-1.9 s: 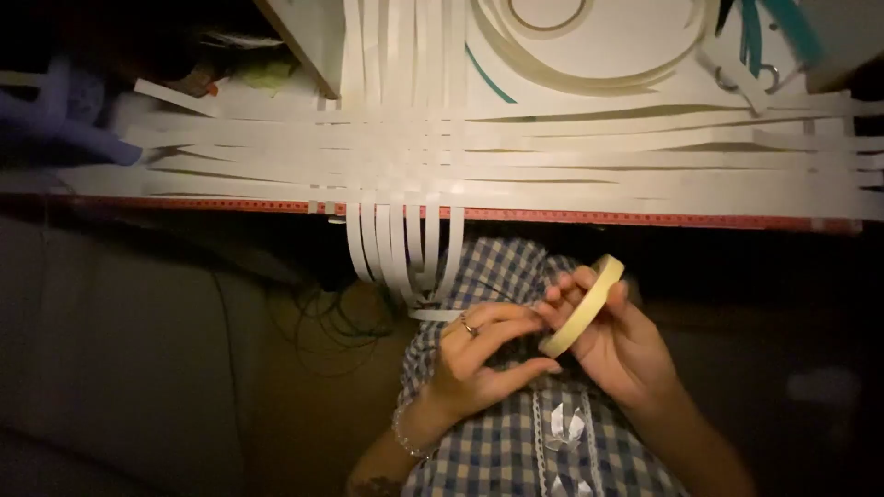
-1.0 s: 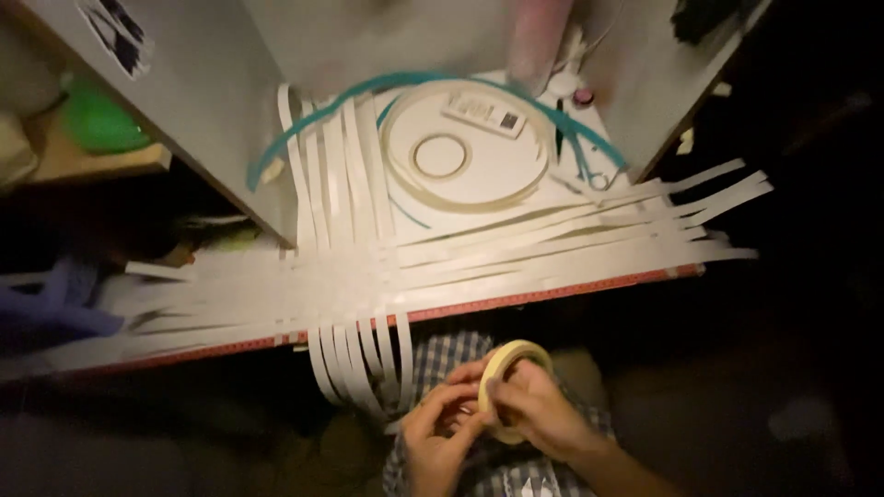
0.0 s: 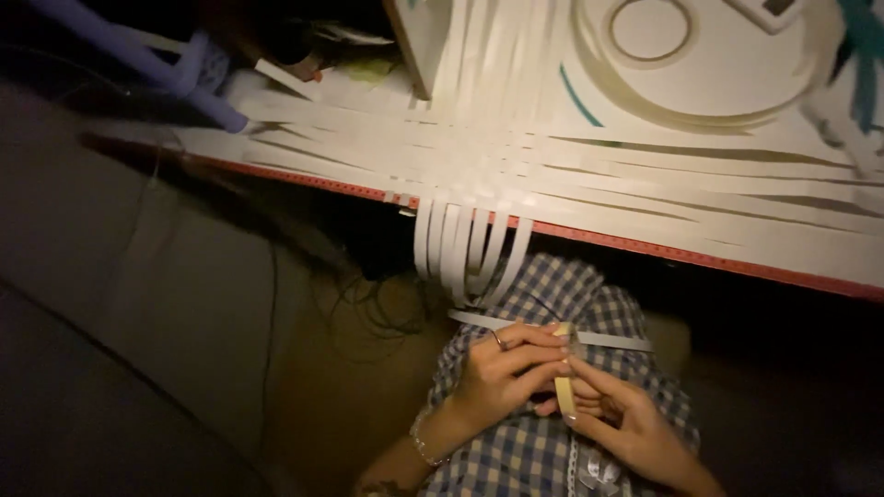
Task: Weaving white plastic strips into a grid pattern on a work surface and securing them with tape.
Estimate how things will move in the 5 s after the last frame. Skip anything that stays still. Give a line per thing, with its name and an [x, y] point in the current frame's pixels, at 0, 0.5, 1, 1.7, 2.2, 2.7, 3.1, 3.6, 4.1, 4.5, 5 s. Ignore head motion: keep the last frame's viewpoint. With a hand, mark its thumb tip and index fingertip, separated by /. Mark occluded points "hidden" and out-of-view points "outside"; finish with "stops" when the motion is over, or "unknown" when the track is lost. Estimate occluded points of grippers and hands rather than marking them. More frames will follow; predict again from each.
yellow masking tape roll: [564, 370] [553, 364] [561, 356] [562, 355] [557, 348] [557, 340] [549, 339] [548, 346] [552, 346] [575, 326] [577, 369]
left hand: [567, 363]/[566, 355] [542, 354]/[542, 354] [542, 346]/[546, 345] [553, 351]/[552, 347] [541, 334]/[537, 336] [537, 362]/[536, 349] [534, 340]/[532, 329] [531, 341]/[533, 340] [517, 329]/[530, 327] [540, 393]/[570, 359] [568, 392]/[575, 362]
right hand: [567, 419]/[561, 351] [553, 410]/[549, 343] [550, 401]/[547, 338] [548, 398]/[545, 339] [545, 396]/[546, 334] [549, 394]/[551, 330] [541, 396]/[540, 333] [540, 398]/[540, 333] [546, 395]/[545, 338] [549, 380]/[541, 323] [542, 417]/[528, 347]

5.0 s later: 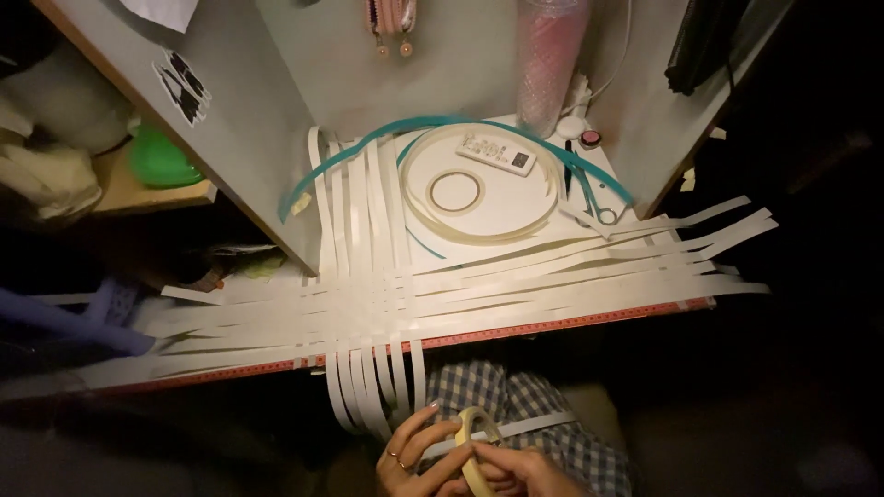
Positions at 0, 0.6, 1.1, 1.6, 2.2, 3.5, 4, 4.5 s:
yellow masking tape roll: [478, 449] [473, 452] [473, 447] [473, 423] [442, 453] outside [384, 484] [395, 441]
left hand: [475, 473]/[474, 443] [455, 450]/[457, 455] [442, 439]/[447, 447] [469, 428]/[460, 403] [395, 416]/[402, 418] outside [413, 481]/[431, 448] [386, 463]/[370, 422]
right hand: outside/[440, 449] [470, 444]/[462, 464] [465, 490]/[446, 435] [487, 473]/[474, 417] outside/[444, 454] [361, 473]/[364, 443] [360, 450]/[358, 438] [354, 465]/[340, 450]

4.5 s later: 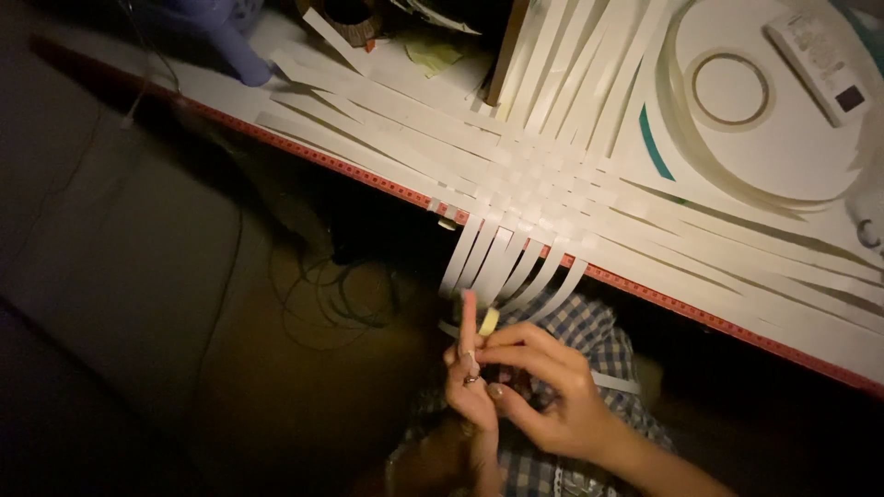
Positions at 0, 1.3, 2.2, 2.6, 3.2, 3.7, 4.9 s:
yellow masking tape roll: [483, 338] [432, 312] [432, 286] [434, 279] [431, 279] [431, 277] [439, 280]
left hand: [470, 357]/[460, 301] [468, 369]/[460, 337] [435, 324]/[428, 314] [444, 309]/[435, 304] [437, 304]/[433, 305] [433, 304]/[432, 310] [434, 285]/[438, 259]
right hand: [487, 382]/[477, 357] [443, 317]/[449, 308] [503, 89]/[513, 88] [501, 92]/[507, 88] [522, 90]/[521, 67] [496, 208]/[467, 172] [434, 251]/[430, 242]

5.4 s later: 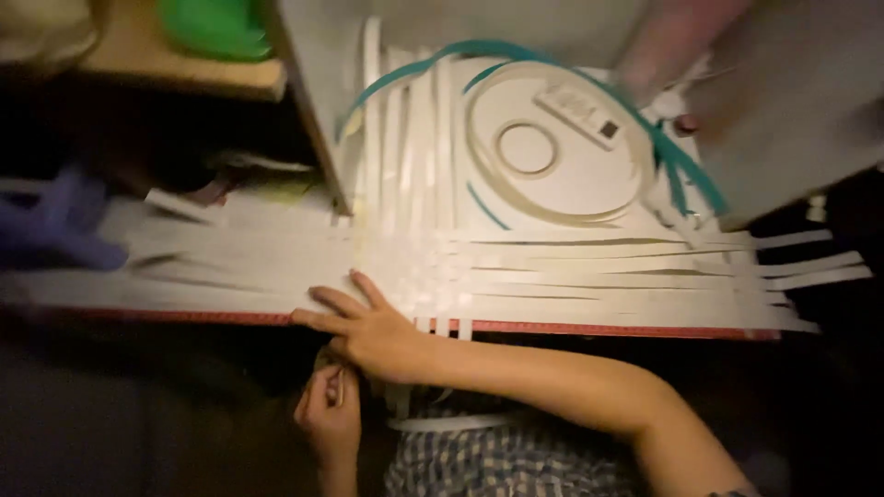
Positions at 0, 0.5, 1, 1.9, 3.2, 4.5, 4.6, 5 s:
yellow masking tape roll: [331, 376] [331, 388] [309, 363] [332, 336] [279, 372] [259, 234] [260, 233] [269, 227]
left hand: [341, 370]/[340, 370] [348, 375]/[343, 375] [317, 357]/[288, 338] [355, 325]/[350, 342] [304, 358]/[301, 346] [298, 266]/[291, 239] [298, 264]/[294, 238] [345, 280]/[340, 257]
right hand: [335, 356]/[336, 351] [335, 340]/[320, 329] [345, 353]/[333, 352] [453, 471]/[430, 483] [391, 369]/[377, 324] [347, 248]/[353, 204] [352, 264]/[353, 220] [434, 344]/[421, 294]

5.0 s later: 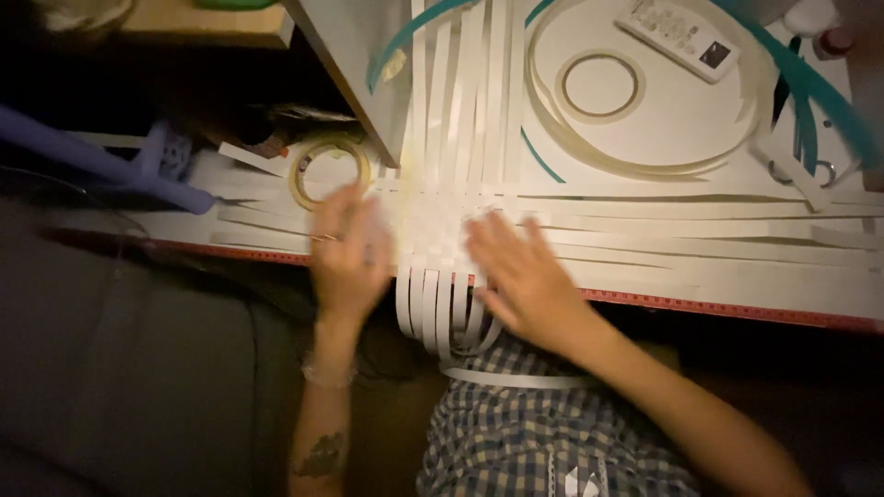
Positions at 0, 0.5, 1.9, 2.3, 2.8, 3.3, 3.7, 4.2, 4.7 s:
white plastic strip: [511, 186] [511, 186] [489, 222] [475, 210] [461, 211] [455, 204] stops
left hand: [386, 223]/[381, 200] [488, 267]/[465, 193] [490, 281]/[492, 278] [485, 279]/[487, 280] [487, 282]/[493, 278] [481, 278]/[487, 276] [482, 280]/[489, 275] [483, 281]/[471, 268] [487, 278]/[467, 247]
right hand: [472, 293]/[461, 241] [507, 278]/[507, 224] [502, 221]/[501, 210] [498, 218]/[498, 214] [488, 229]/[491, 226] [498, 227]/[468, 189] [500, 224]/[463, 180] [494, 221]/[466, 202] [499, 216]/[478, 164]

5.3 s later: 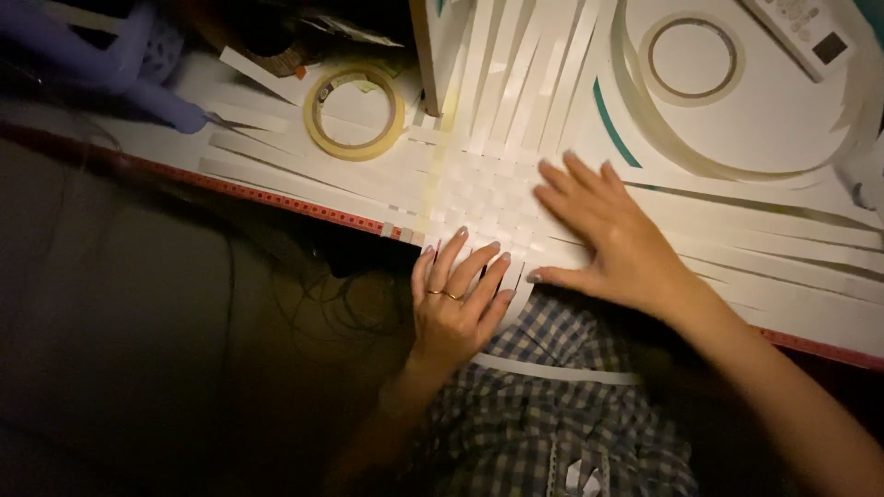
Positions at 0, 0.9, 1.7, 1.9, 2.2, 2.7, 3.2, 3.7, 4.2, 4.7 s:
teal plastic strip: [610, 124] [610, 124] [610, 124] [610, 124] [610, 124] [610, 124] [644, 5] [653, 92] [735, 143] [588, 415]
left hand: [514, 287]/[510, 258] [523, 296]/[512, 259] [523, 300]/[511, 261] [524, 305]/[511, 268] [566, 279]/[562, 203] [571, 278]/[559, 187] [574, 284]/[557, 191] [556, 301]/[555, 188] [547, 317]/[552, 188] [549, 318]/[552, 188]
right hand: [531, 270]/[537, 184] [565, 163]/[568, 151] [563, 186]/[563, 160] [527, 241]/[548, 189] [538, 239]/[549, 195] [635, 157]/[655, 135] [645, 93]/[649, 96] [594, 221]/[599, 229] [583, 330]/[586, 318] [556, 337]/[556, 318]

